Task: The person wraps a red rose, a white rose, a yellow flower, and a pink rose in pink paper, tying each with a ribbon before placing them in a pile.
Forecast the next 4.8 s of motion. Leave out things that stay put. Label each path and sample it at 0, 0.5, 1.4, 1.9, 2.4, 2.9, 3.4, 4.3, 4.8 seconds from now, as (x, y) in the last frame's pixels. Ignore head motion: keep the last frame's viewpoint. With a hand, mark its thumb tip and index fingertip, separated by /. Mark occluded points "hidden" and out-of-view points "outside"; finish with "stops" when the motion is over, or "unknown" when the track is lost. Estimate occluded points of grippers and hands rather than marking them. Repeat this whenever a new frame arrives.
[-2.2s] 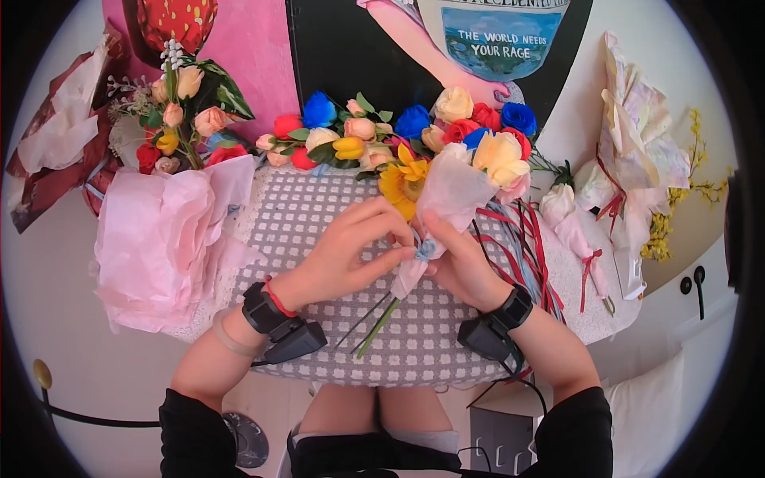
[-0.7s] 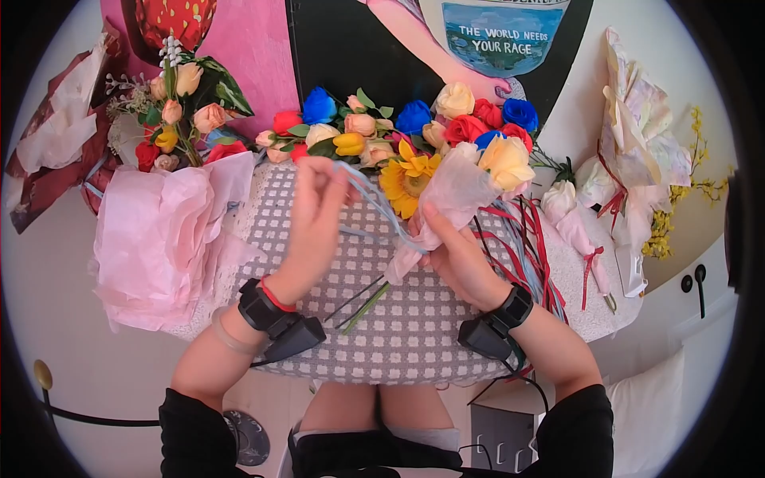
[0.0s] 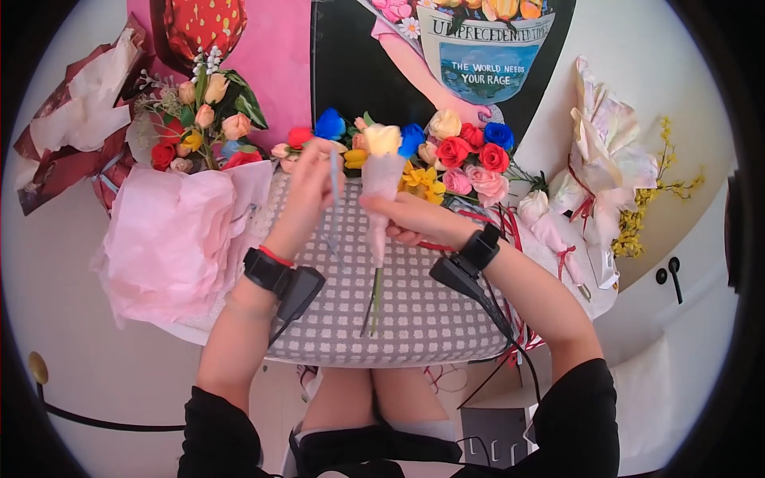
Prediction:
light blue ribbon: (333, 191) (364, 178) (481, 214) (689, 217) hidden hidden hidden hidden hidden
bunch of blue, cream and white roses: (382, 149) (329, 153) (329, 153) (329, 153) (329, 153) (329, 153) (355, 138) (368, 139) (376, 149)
pink wrapping paper sheet: (380, 191) (333, 188) (333, 188) (333, 188) (333, 188) (333, 188) (373, 170) (375, 185) (380, 185)
left hand: (325, 156)/(327, 155) (359, 172)/(356, 170) (391, 210)/(392, 205) (390, 204)/(399, 210) (381, 193)/(387, 204) (300, 155)/(315, 166) (316, 166)/(319, 167) (377, 193)/(376, 186) (395, 213)/(382, 193)
right hand: (371, 201)/(385, 230) (398, 190)/(384, 206) (566, 222)/(558, 235) (712, 202)/(694, 176) (516, 164)/(526, 179) (349, 262)/(378, 274) (382, 223)/(371, 230) (386, 231)/(374, 235) (381, 236)/(371, 233)

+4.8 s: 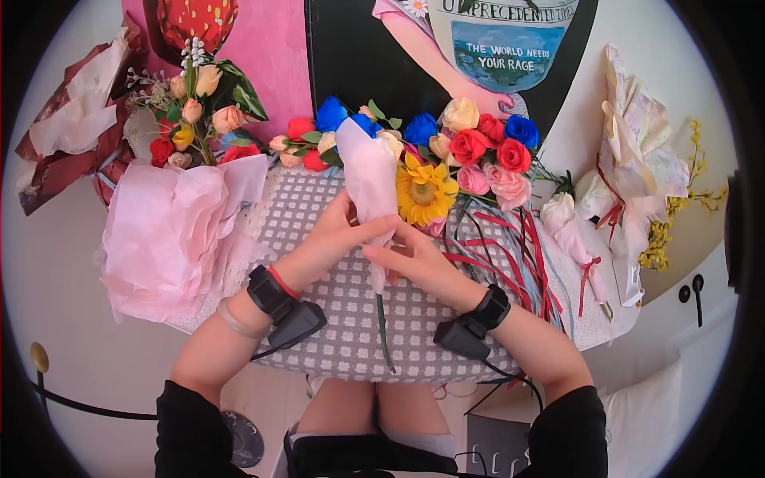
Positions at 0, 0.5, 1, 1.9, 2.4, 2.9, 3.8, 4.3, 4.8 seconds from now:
bunch of blue, cream and white roses: (380, 141) (397, 118) (388, 112) (282, 145) (272, 165) (291, 157) (396, 31) (520, 24) (510, 123)
pink wrapping paper sheet: (371, 185) (381, 173) (382, 177) (380, 133) (360, 117) (379, 125) (367, 140) (319, 107) (362, 134)
left hand: (393, 218)/(381, 193) (363, 189)/(387, 184) (397, 223)/(395, 191) (355, 187)/(353, 167) (346, 183)/(349, 162) (350, 192)/(364, 180) (327, 162)/(351, 156) (272, 153)/(292, 142) (308, 165)/(326, 156)
right hand: (373, 245)/(367, 239) (390, 230)/(376, 225) (394, 228)/(401, 232) (470, 151)/(460, 162) (380, 178)/(386, 166) (375, 207)/(373, 189) (420, 139)/(422, 137) (560, 84)/(563, 80) (544, 158)/(539, 142)

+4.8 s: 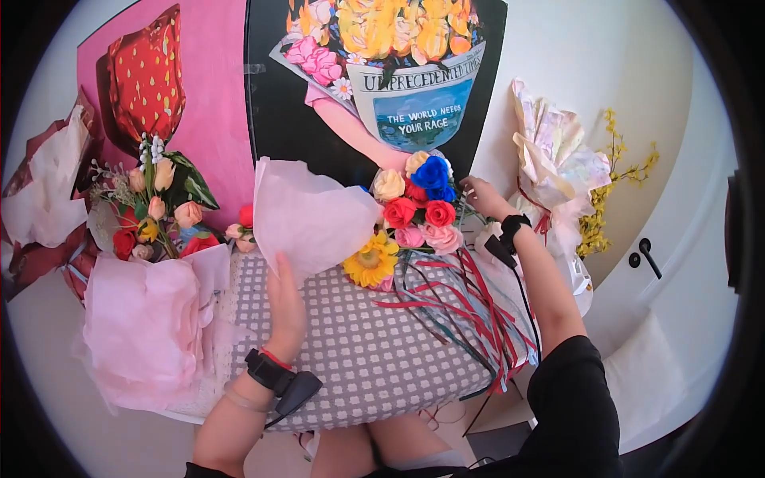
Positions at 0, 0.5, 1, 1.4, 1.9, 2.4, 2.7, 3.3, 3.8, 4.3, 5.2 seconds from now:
pink wrapping paper sheet: (311, 217) (305, 215) (131, 280) (165, 316) (152, 325) stops
red ribbon: (529, 277) (529, 277) (529, 277) (529, 277) (529, 277) (535, 271) (546, 280) (364, 247) (382, 254) (376, 264) (354, 327)
bunch of white and cream roses: (490, 238) (490, 238) (490, 238) (490, 238) (490, 238) (494, 233) (539, 150) (404, 169) (419, 170) (388, 165) (239, 148)
pink wrapping paper sheet: (511, 261) (511, 261) (511, 261) (511, 261) (511, 261) (517, 251) (555, 218) (388, 214) (400, 219) (385, 220) (253, 190)
left hand: (275, 255)/(284, 242) (285, 256)/(286, 240) (97, 313)/(89, 304) (174, 301)/(151, 279) (399, 304)/(397, 318) (384, 292)/(387, 307) (378, 287)/(383, 304) (359, 269)/(370, 279) (368, 273)/(378, 281) (363, 271)/(378, 273) (264, 230)/(276, 243)
right hand: (468, 198)/(461, 185) (443, 319)/(436, 295) (424, 368)/(410, 357) (425, 368)/(415, 354) (513, 303)/(511, 284) (534, 275)/(540, 269) (550, 280)/(549, 273) (382, 266)/(374, 248) (399, 249)/(389, 254) (391, 264)/(385, 261) (392, 337)/(390, 342)

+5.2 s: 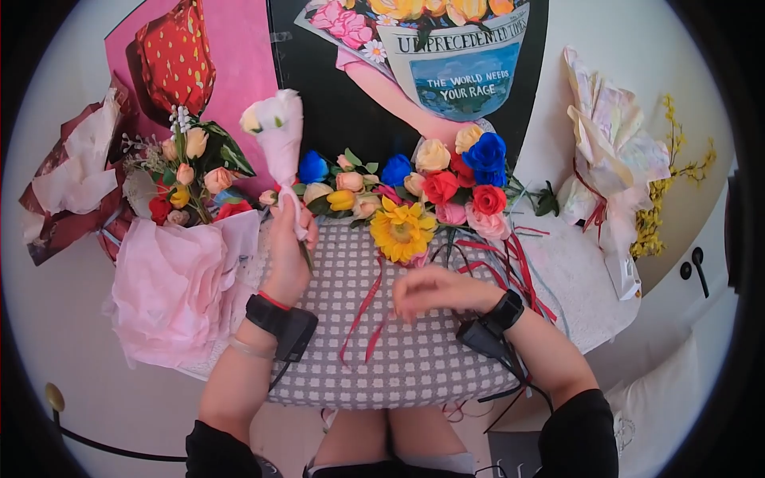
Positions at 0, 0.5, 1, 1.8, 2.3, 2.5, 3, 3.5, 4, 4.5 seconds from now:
red ribbon: (368, 305) (482, 222) (644, 315) hidden hidden hidden hidden hidden hidden hidden
bunch of white and cream roses: (270, 115) (330, 115) (323, 111) (391, 120) (463, 145) (457, 149) (461, 142) (419, 122) (381, 117) (434, 151)
pink wrapping paper sheet: (281, 155) (329, 161) (325, 159) (384, 173) (426, 200) (425, 203) (418, 207) (395, 204) (385, 211) (407, 237)
left hand: (286, 195)/(298, 209) (322, 205)/(332, 219) (320, 204)/(331, 219) (354, 230)/(364, 233) (391, 265)/(381, 247) (402, 274)/(390, 251) (382, 241)/(382, 231) (379, 238)/(376, 231) (371, 232)/(371, 228) (391, 254)/(369, 229)
right hand: (408, 322)/(406, 327) (530, 198)/(521, 198) (672, 202)/(670, 224) (383, 250)/(390, 269) (404, 246)/(393, 239) (405, 245)/(395, 242) (407, 253)/(400, 239) (405, 253)/(398, 243) (421, 237)/(412, 237) (433, 224)/(421, 210)

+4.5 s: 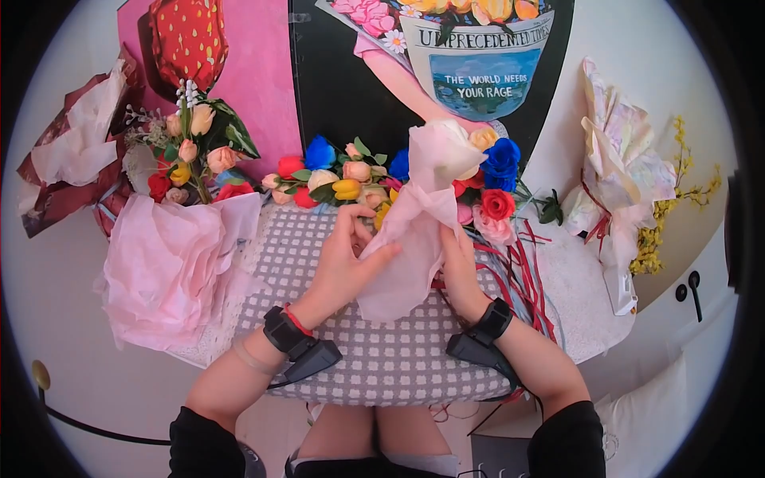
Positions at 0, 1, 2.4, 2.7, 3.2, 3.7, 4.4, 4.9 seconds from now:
bunch of white and cream roses: (447, 148) (408, 153) (271, 165) (286, 154) (278, 151) (204, 90) (347, 227) (348, 231)
pink wrapping paper sheet: (412, 233) (401, 235) (416, 193) (370, 250) (347, 282) (394, 284) (360, 316) (360, 316)
left hand: (397, 249)/(376, 222) (388, 243)/(383, 234) (295, 199)/(298, 189) (313, 230)/(323, 225) (290, 182)/(303, 187) (226, 135)/(243, 136) (330, 264)/(322, 244) (360, 262)/(354, 272)
right hand: (442, 222)/(430, 207) (436, 226)/(416, 214) (487, 204)/(479, 187) (449, 214)/(430, 203) (401, 249)/(389, 246) (441, 265)/(437, 257) (455, 354)/(456, 340) (348, 289)/(359, 304)

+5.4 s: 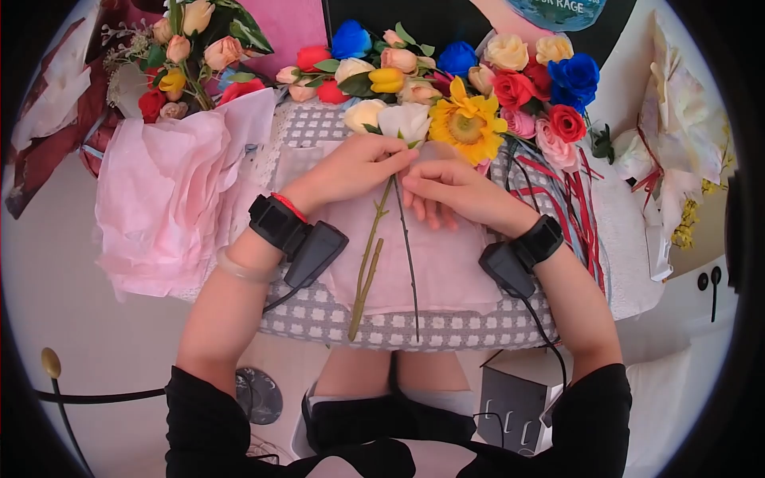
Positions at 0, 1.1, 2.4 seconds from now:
right hand: (407, 181)/(412, 207) (548, 327)/(550, 332) outside/(483, 471)

